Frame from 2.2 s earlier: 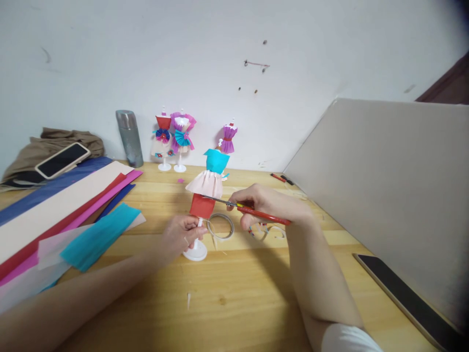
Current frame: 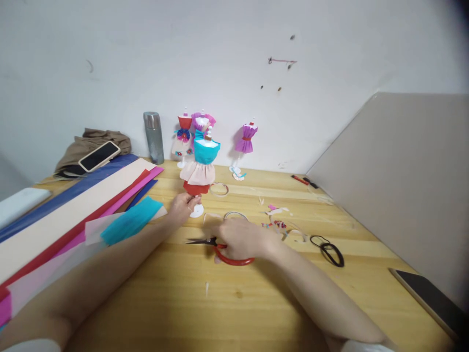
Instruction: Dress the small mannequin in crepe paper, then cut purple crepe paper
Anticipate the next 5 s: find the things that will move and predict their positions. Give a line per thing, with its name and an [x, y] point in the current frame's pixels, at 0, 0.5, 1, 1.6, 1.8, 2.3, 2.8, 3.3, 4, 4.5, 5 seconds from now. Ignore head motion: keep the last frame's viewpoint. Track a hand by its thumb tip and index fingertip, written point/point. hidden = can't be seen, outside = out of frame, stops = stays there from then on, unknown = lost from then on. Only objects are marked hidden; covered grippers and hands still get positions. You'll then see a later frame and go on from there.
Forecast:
scissors with red and yellow handles: [218, 245] [195, 265] [201, 265] stops
right hand: [216, 255]/[218, 245] [199, 275]/[198, 257] [215, 220]/[207, 218] [274, 211]/[266, 206] [235, 184]/[230, 171] [191, 176]/[196, 169] [198, 177]/[197, 166] [196, 183]/[202, 167] [213, 195]/[212, 184] [213, 190]/[215, 183] [211, 193]/[213, 189]

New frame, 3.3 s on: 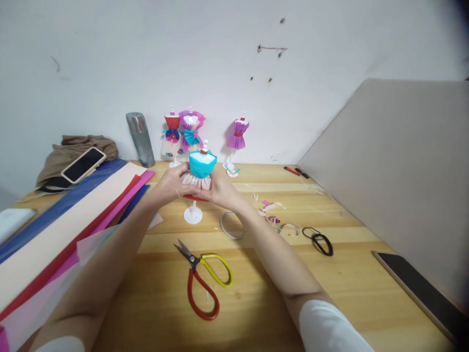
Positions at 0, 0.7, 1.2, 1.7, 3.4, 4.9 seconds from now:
small mannequin in turquoise, pink and red dress: [198, 180] [195, 185] [197, 185] [196, 187] [205, 194] [201, 188]
left hand: [202, 188]/[200, 174] [184, 193]/[193, 183] [180, 188]/[184, 181] [181, 188]/[184, 187] unknown
right hand: [189, 193]/[194, 173] [208, 201]/[205, 188] [208, 195]/[209, 187] [206, 198]/[208, 194] [218, 185]/[202, 181] [193, 211]/[191, 208]

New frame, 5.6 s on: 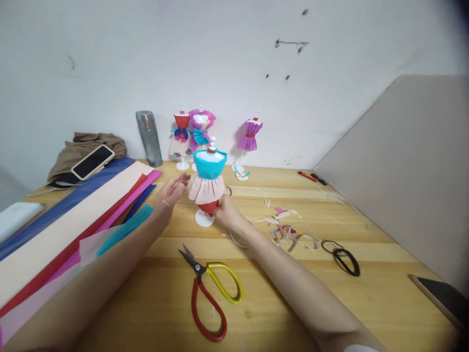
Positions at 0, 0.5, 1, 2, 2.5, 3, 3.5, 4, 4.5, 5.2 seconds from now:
small mannequin in turquoise, pink and red dress: [207, 187] [200, 185] [192, 184] [200, 191] [192, 185] [189, 183] [189, 181] [189, 180] [197, 180] [212, 188]
left hand: [185, 185]/[188, 175] [210, 179]/[205, 176] [197, 167]/[197, 174] [203, 174]/[204, 179] [195, 165]/[192, 168] [186, 164]/[185, 173] [191, 169]/[199, 167] [192, 176]/[201, 165] [185, 178]/[199, 171] [146, 143]/[140, 168]
right hand: [202, 211]/[204, 213] [196, 212]/[201, 215] [207, 202]/[204, 188] [215, 197]/[211, 187] [208, 204]/[206, 203] [194, 221]/[200, 225] [192, 219]/[195, 224] [196, 215]/[198, 220] [200, 211]/[203, 216] [201, 209]/[202, 215]

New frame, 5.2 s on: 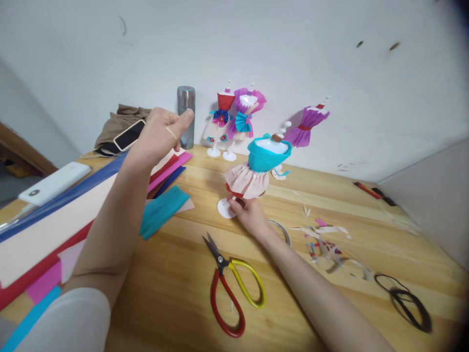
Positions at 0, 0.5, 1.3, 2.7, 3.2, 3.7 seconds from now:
long cream crepe paper sheet: [62, 223] [62, 223] [83, 208] [120, 180] [96, 203] [74, 217]
long red crepe paper strip: [62, 250] [62, 250] [62, 250] [62, 250] [62, 250] [145, 178]
left hand: [191, 117]/[181, 145] [182, 119]/[180, 135] [173, 161]/[170, 161] [176, 159]/[165, 160] [162, 140]/[155, 145] [152, 135]/[146, 143]
right hand: [230, 200]/[229, 205] [232, 199]/[230, 203] [233, 210]/[232, 208] [206, 268]/[211, 262] [175, 208]/[170, 202] [169, 165]/[174, 157]

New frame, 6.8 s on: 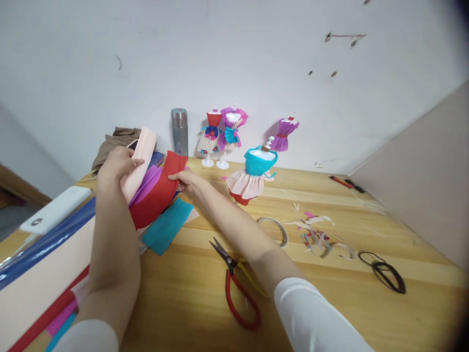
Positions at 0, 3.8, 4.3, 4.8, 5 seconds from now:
small mannequin in turquoise, pink and red dress: [249, 184] [243, 176] stops
long cream crepe paper sheet: [77, 246] [98, 228] stops
long red crepe paper strip: [152, 203] [127, 125] [117, 157] [113, 192] [112, 204]
left hand: [144, 163]/[137, 165] [94, 125]/[113, 122] [114, 140]/[112, 147] unknown
right hand: [165, 169]/[169, 167] [226, 198]/[230, 202] [232, 207]/[233, 212] [219, 232]/[219, 238] [210, 229]/[202, 230]

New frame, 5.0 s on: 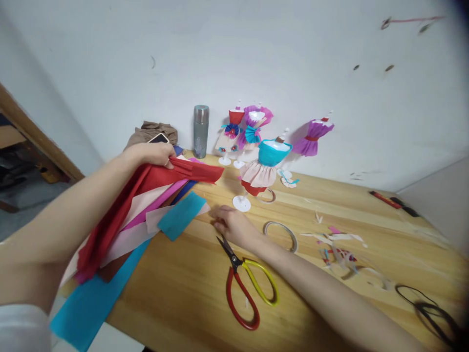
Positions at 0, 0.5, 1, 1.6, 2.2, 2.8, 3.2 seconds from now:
long red crepe paper strip: [136, 186] [161, 194] [151, 199] [140, 194] [131, 202] stops
short turquoise crepe paper piece: [181, 215] [181, 215] [180, 215] [186, 206] [194, 199] [195, 196] [210, 184]
translucent pale pink paper strip: [144, 230] [144, 230] [144, 230] [157, 222] stops
left hand: [171, 167]/[171, 168] [190, 181]/[185, 185] [178, 168]/[178, 170] [172, 182]/[177, 175] [188, 209]/[199, 194] [181, 201]/[185, 201] [179, 205]/[178, 208]
right hand: [219, 223]/[212, 223] [206, 221]/[202, 217] [197, 222]/[193, 215] [204, 210]/[203, 213] [210, 202]/[206, 208] [216, 192]/[213, 199] [214, 195]/[210, 199]

